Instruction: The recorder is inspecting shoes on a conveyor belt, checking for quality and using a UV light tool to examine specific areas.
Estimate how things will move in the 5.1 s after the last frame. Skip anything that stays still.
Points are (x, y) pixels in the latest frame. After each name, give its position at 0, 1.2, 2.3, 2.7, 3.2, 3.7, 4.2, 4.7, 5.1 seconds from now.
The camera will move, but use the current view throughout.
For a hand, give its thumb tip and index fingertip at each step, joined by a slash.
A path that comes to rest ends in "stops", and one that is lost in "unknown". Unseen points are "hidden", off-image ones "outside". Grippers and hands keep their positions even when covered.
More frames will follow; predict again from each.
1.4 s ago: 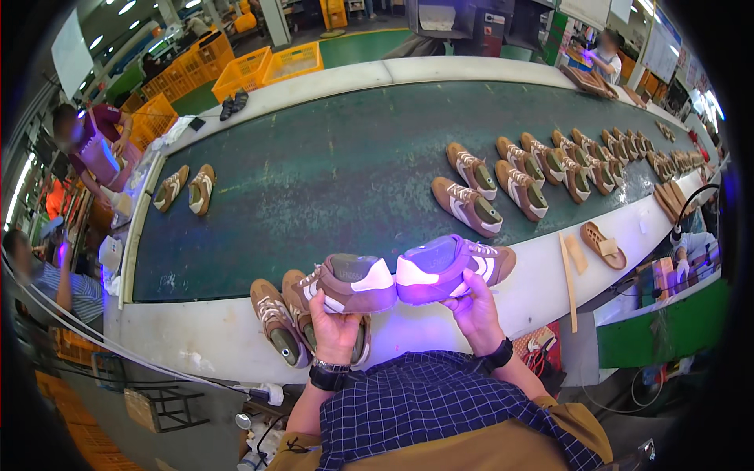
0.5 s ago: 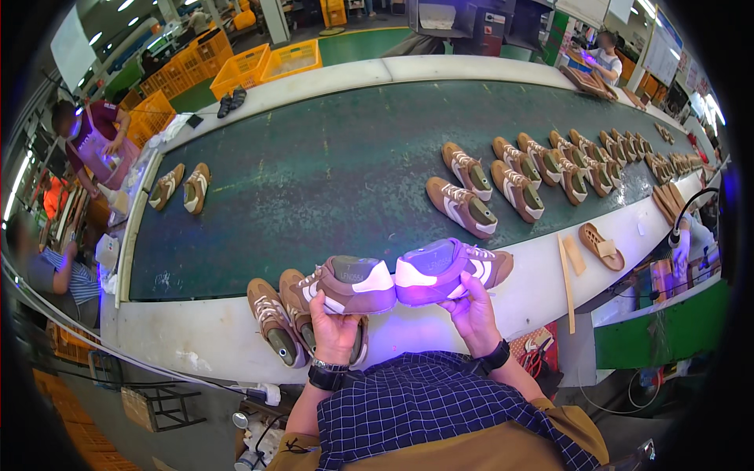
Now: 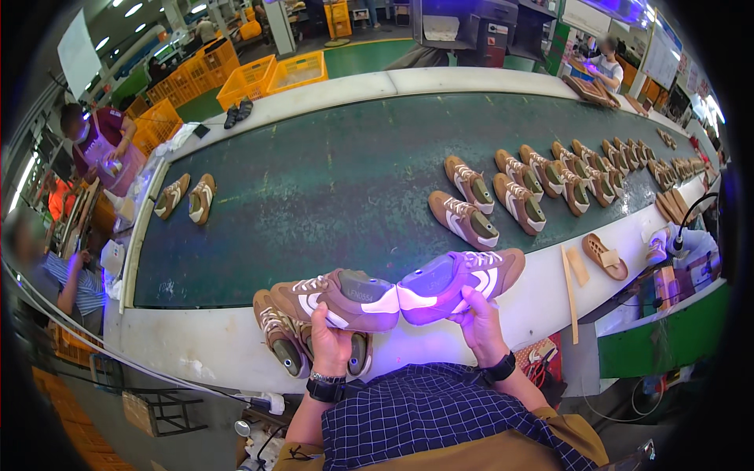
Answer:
brown sneaker with white trim: (338, 300) (288, 230) stops
brown sneaker with white trim: (459, 284) (370, 200) (319, 172) stops
brown sneaker with white trim: (463, 220) (463, 220) (464, 222) (479, 236) (406, 295) (387, 306) (398, 297) (405, 323) (400, 326)
brown sneaker with white trim: (469, 184) (469, 184) (469, 184) (469, 184) (469, 184) (457, 183) (480, 229) (451, 309) (450, 306)
left hand: (320, 304)/(331, 289) (343, 307)/(343, 296) (379, 340)/(375, 325) (353, 344)/(351, 332) (354, 292)/(387, 295) (341, 309)/(368, 305) (346, 302)/(382, 296) (362, 321)/(405, 322) (363, 326)/(404, 326)
right hand: (468, 288)/(461, 278) (389, 194)/(368, 194) (463, 239)/(473, 228) (470, 252)/(464, 248) (448, 270)/(450, 253) (461, 200)/(474, 188) (496, 248)/(475, 237) (487, 329)/(451, 294) (489, 335)/(460, 293)

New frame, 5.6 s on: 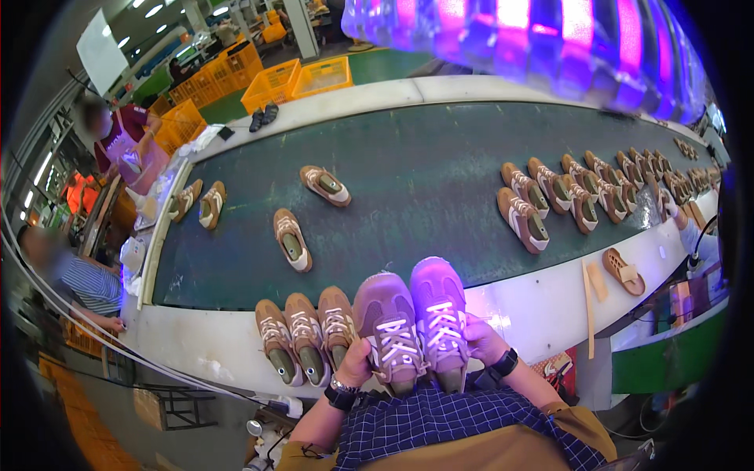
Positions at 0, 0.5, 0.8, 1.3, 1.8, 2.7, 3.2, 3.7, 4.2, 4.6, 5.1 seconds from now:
brown sneaker with white trim: (389, 332) (366, 309) (368, 302) (373, 301) (371, 304) (366, 308) (335, 234) (332, 244) stops
brown sneaker with white trim: (441, 320) (467, 286) (475, 289) (473, 289) (473, 290) (481, 289) (474, 310) (469, 307) (377, 162) stops
brown sneaker with white trim: (522, 220) (522, 220) (522, 220) (522, 220) (522, 220) (522, 220) (522, 220) (522, 220) (522, 220) (511, 220) (464, 259)
left hand: (360, 340)/(391, 326) (343, 307)/(357, 291) stops
right hand: (463, 332)/(431, 312) (482, 288)/(463, 271) (496, 281)/(484, 269) (496, 282)/(482, 272) (494, 284)/(481, 274) (499, 287)/(490, 274) (496, 306)/(468, 307) (484, 296)/(462, 291) (426, 216)/(421, 222) (522, 227)/(531, 221) (474, 277)/(467, 275)

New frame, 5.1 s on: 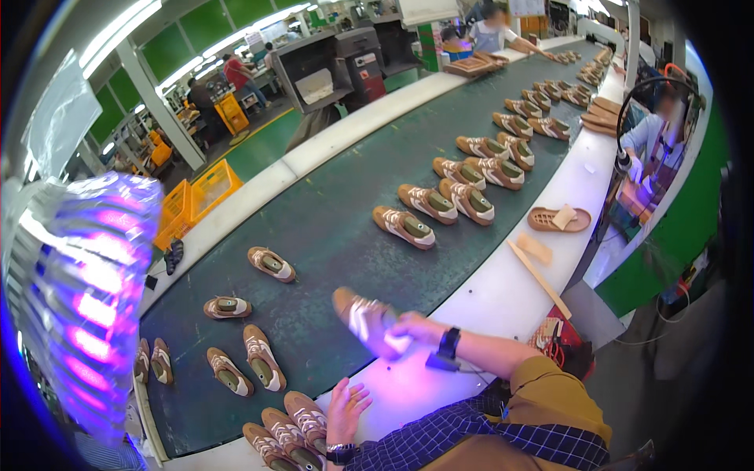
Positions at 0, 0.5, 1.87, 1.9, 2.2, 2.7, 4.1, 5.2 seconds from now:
brown sneaker with white trim: (371, 323) hidden (330, 417) (330, 419) (323, 425) (332, 410) (353, 403) (355, 402)
brown sneaker with white trim: (403, 227) (402, 224) (377, 388) (375, 389) (368, 395) (402, 380) hidden (398, 375)
thin pen-like tool: hidden hidden hidden hidden hidden hidden (386, 378) (410, 349)
right hand: (390, 333)/(386, 332) (407, 237)/(418, 224) (422, 393)/(385, 374) (421, 395)/(384, 377) (416, 399)/(376, 383) (429, 393)/(413, 368) (369, 392)/(358, 371) (382, 353)/(386, 343)

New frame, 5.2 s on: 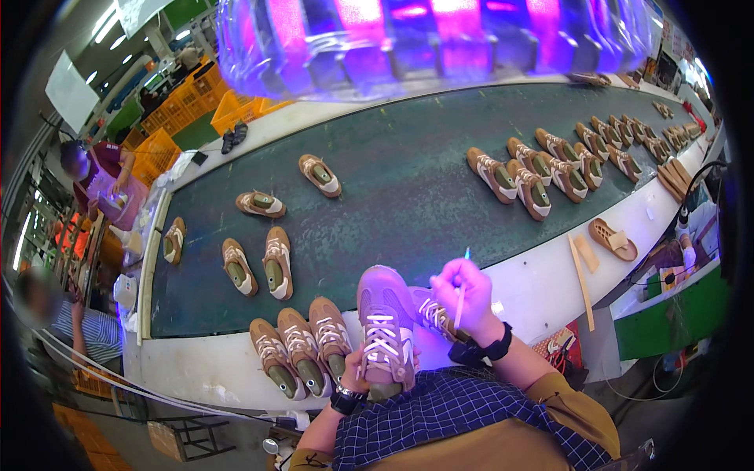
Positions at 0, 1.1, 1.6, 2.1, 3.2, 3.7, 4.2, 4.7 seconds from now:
brown sneaker with white trim: (386, 330) hidden hidden hidden (408, 317) (392, 307) stops
brown sneaker with white trim: (438, 316) (433, 305) (414, 314) (454, 305) (470, 312) (488, 286) stops
right hand: (432, 286)/(439, 276) (465, 326)/(448, 308) (453, 342)/(434, 317) (484, 343)/(467, 303) (490, 322)/(458, 294) (509, 276)/(498, 263) (507, 278)/(494, 270) (505, 278)/(492, 270)

